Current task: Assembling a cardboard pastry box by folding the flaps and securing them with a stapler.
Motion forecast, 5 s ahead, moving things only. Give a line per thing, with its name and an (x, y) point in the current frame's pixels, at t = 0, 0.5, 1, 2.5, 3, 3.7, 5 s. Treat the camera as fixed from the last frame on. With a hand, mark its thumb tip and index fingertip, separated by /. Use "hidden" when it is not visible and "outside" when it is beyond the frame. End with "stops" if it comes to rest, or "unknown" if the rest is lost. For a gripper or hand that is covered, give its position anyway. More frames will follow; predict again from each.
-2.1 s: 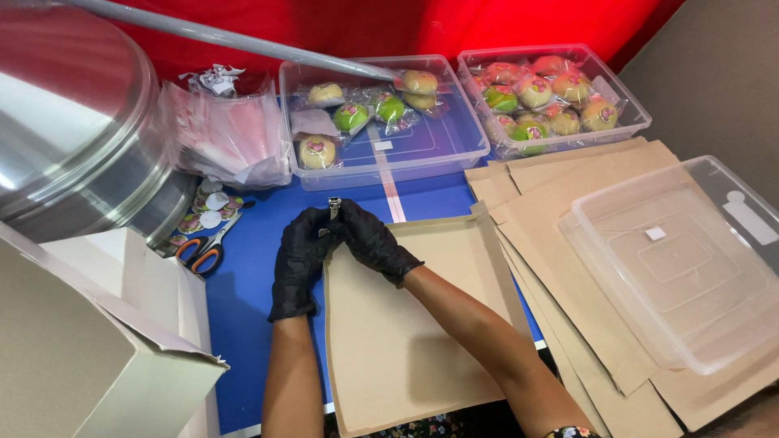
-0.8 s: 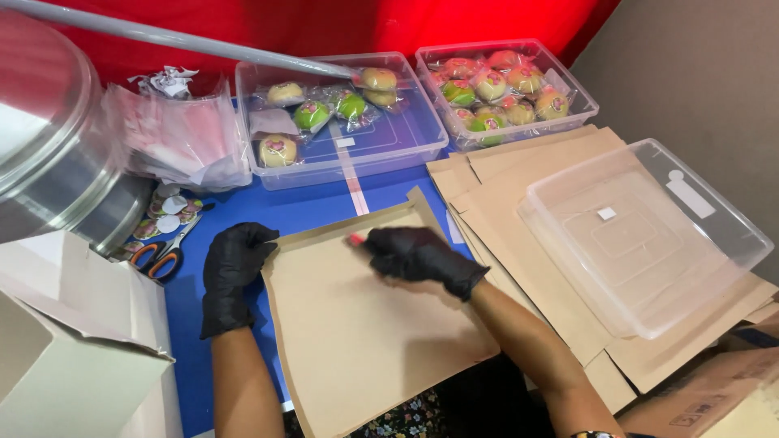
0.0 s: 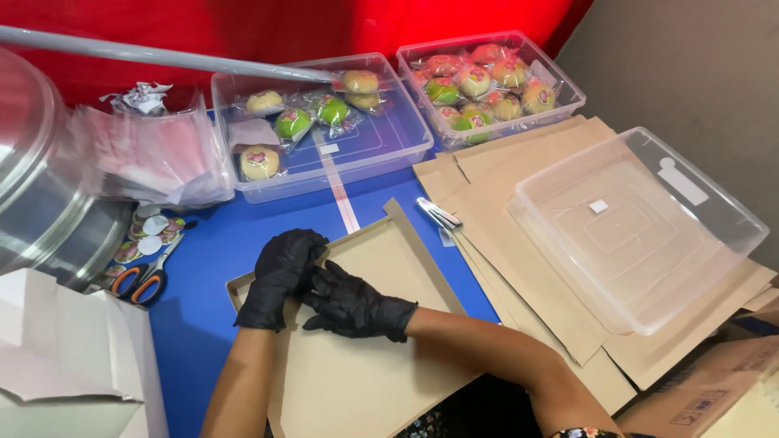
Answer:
brown cardboard box tray: (363, 335) (364, 338) (374, 338) (361, 344) (363, 346) (368, 355) (369, 299)
left hand: (323, 251)/(324, 244) (320, 253)/(322, 245) (310, 273)/(309, 268) (303, 249)/(297, 249) (300, 251)/(291, 249) (310, 245)/(308, 245) (260, 251)/(255, 229)
right hand: (308, 323)/(297, 292) (330, 296)/(319, 266) (365, 263)/(362, 233) (320, 224)/(321, 210) (322, 225)/(322, 212) (317, 242)/(310, 223) (373, 186)/(373, 183)

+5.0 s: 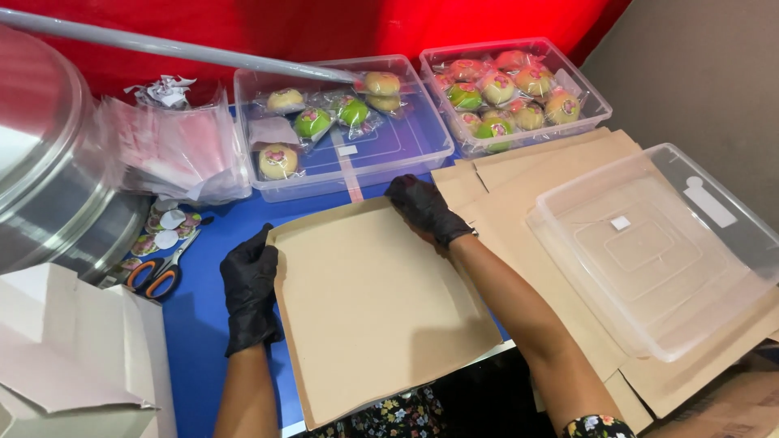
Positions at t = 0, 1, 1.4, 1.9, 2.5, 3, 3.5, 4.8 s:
brown cardboard box tray: (380, 304) (380, 305) (377, 319) (378, 322) (379, 326) stops
small red and chrome stapler: (458, 223) (458, 223) (458, 223) (458, 223) (458, 223) (458, 219) (457, 216) (436, 206)
left hand: (274, 250)/(269, 226) (273, 249)/(271, 229) (276, 246)/(269, 233) (282, 246)/(276, 237) (284, 241)/(280, 233) (285, 248)/(282, 240) (284, 251)/(279, 239) (275, 253)/(270, 245)
right hand: (389, 189)/(390, 186) (395, 233)/(391, 221) (307, 238)/(303, 237) (291, 249)/(283, 239) (286, 233)/(284, 224) (395, 202)/(393, 181) (465, 229)/(470, 215) (422, 215)/(431, 199)

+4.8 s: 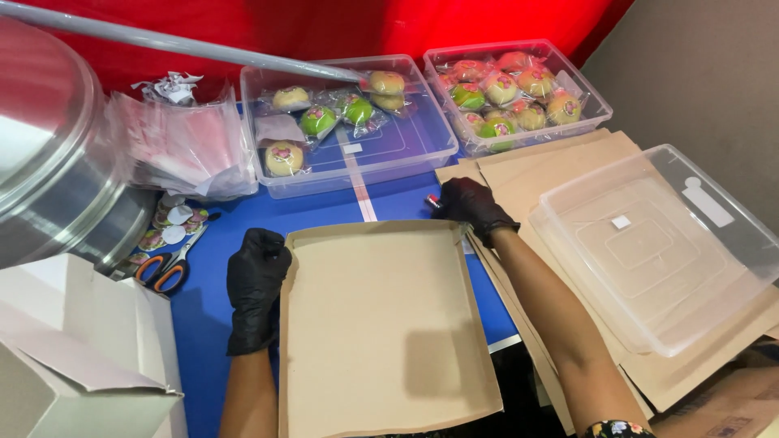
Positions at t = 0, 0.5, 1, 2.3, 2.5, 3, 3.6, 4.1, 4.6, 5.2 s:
brown cardboard box tray: (385, 326) (385, 327) (385, 328) (309, 356) (311, 354) stops
small red and chrome stapler: (438, 204) (360, 249) (347, 249) (386, 223) (377, 220) (371, 222) (374, 222) (380, 231) (368, 222) (370, 222)
left hand: (280, 249)/(275, 242) (286, 248)/(279, 241) (288, 247)/(281, 241) (362, 240)/(360, 235) (362, 243)/(359, 235) (366, 240)/(359, 233) (365, 241)/(360, 234) (365, 243)/(358, 238) (364, 245)/(358, 234) (376, 249)/(360, 206)
right hand: (424, 213)/(434, 198) (357, 257)/(355, 240) (340, 268)/(337, 256) (379, 228)/(377, 218) (373, 223)/(371, 213) (366, 232)/(363, 214) (369, 232)/(367, 215) (371, 240)/(367, 218) (360, 237)/(359, 220) (360, 239)/(356, 224)

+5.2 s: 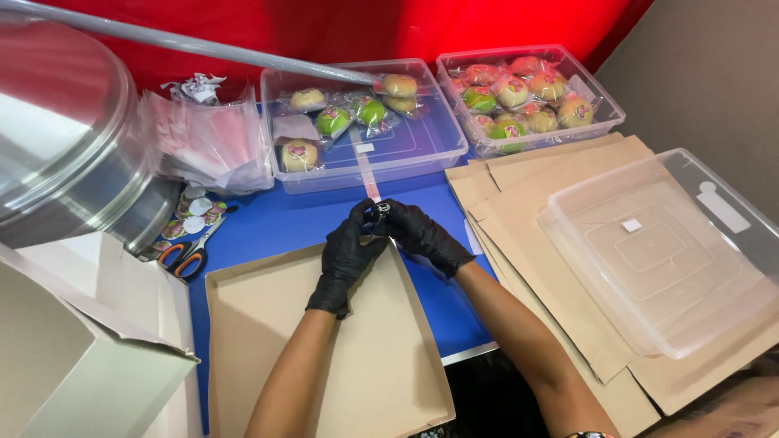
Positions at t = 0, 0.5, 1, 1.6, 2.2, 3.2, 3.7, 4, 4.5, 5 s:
brown cardboard box tray: (324, 347) (323, 346) (322, 345) (328, 346) (330, 350) (331, 353) (320, 341) (352, 318) (367, 280) (360, 280)
small red and chrome stapler: (379, 214) (380, 219) (381, 220) (383, 216) (385, 219) (387, 221) (414, 192) (488, 198) (502, 218) (502, 218)
left hand: (385, 243)/(370, 201) (386, 237)/(374, 214) (368, 242)/(363, 222) (370, 239)/(372, 221) (366, 240)/(372, 226) (391, 242)/(377, 217) (346, 233)/(349, 201) (325, 205)/(332, 177) (305, 239)/(301, 213) (345, 239)/(339, 215)
right hand: (370, 232)/(365, 217) (371, 238)/(370, 219) (372, 228)/(371, 220) (373, 234)/(372, 217) (370, 240)/(370, 224) (378, 235)/(381, 233) (403, 200)/(410, 182) (475, 209)/(487, 192) (438, 202)/(436, 186) (343, 235)/(336, 213)

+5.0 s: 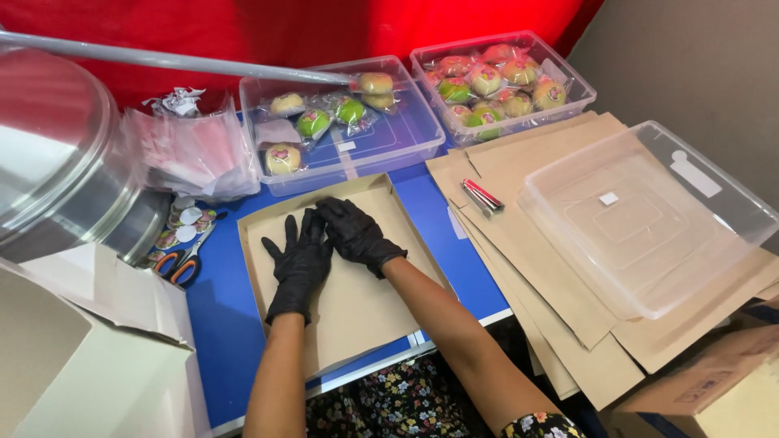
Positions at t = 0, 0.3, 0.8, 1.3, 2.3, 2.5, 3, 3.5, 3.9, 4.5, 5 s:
brown cardboard box tray: (346, 270) (339, 282) (339, 291) (346, 296) (349, 299) (344, 297) (362, 295) (362, 292) (356, 294) stops
left hand: (327, 232)/(321, 210) (327, 250)/(294, 228) (330, 258)/(292, 236) (315, 260)/(300, 240) (326, 256)/(318, 231) (314, 249)/(295, 226) (323, 245)/(311, 229) (313, 241)/(310, 224) (323, 217)/(306, 219) (323, 221)/(312, 220) (326, 220)/(323, 207)
right hand: (326, 229)/(318, 208) (356, 221)/(362, 200) (355, 231)/(357, 211) (329, 239)/(328, 225) (332, 245)/(326, 231) (342, 234)/(340, 218) (320, 243)/(315, 223) (364, 212)/(368, 203) (349, 209)/(355, 207) (328, 211)/(332, 211) (352, 211)/(353, 205)

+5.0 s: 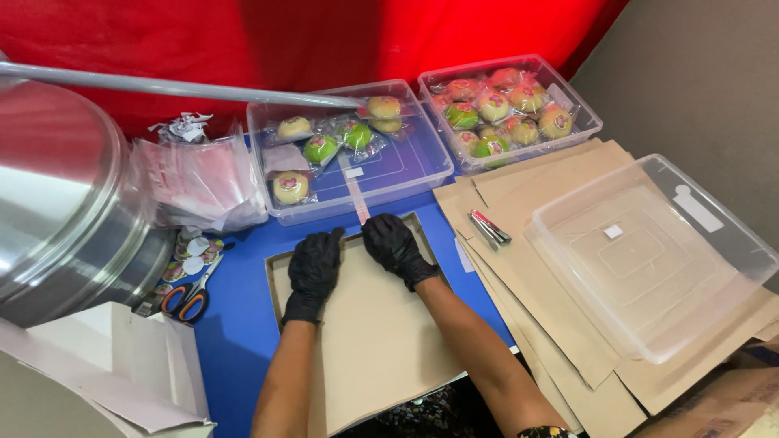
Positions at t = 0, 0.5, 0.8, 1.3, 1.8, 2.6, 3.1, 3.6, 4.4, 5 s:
brown cardboard box tray: (368, 316) (364, 323) (367, 322) (362, 321) (364, 321) (364, 321) (363, 322) (362, 323) (385, 336) (386, 341)
left hand: (341, 243)/(338, 231) (329, 246)/(318, 248) (319, 253)/(318, 251) (306, 261)/(311, 250) (308, 258)/(308, 250) (313, 257)/(310, 249) (314, 254)/(315, 246) (347, 249)/(344, 239) (328, 281)/(320, 276) (329, 244)/(331, 211)
right hand: (365, 234)/(367, 228) (369, 230)/(376, 227) (347, 241)/(350, 234) (357, 239)/(357, 231) (387, 229)/(388, 222) (341, 237)/(343, 231) (354, 244)/(352, 234) (362, 250)/(364, 239) (337, 262)/(330, 250) (325, 269)/(323, 252)

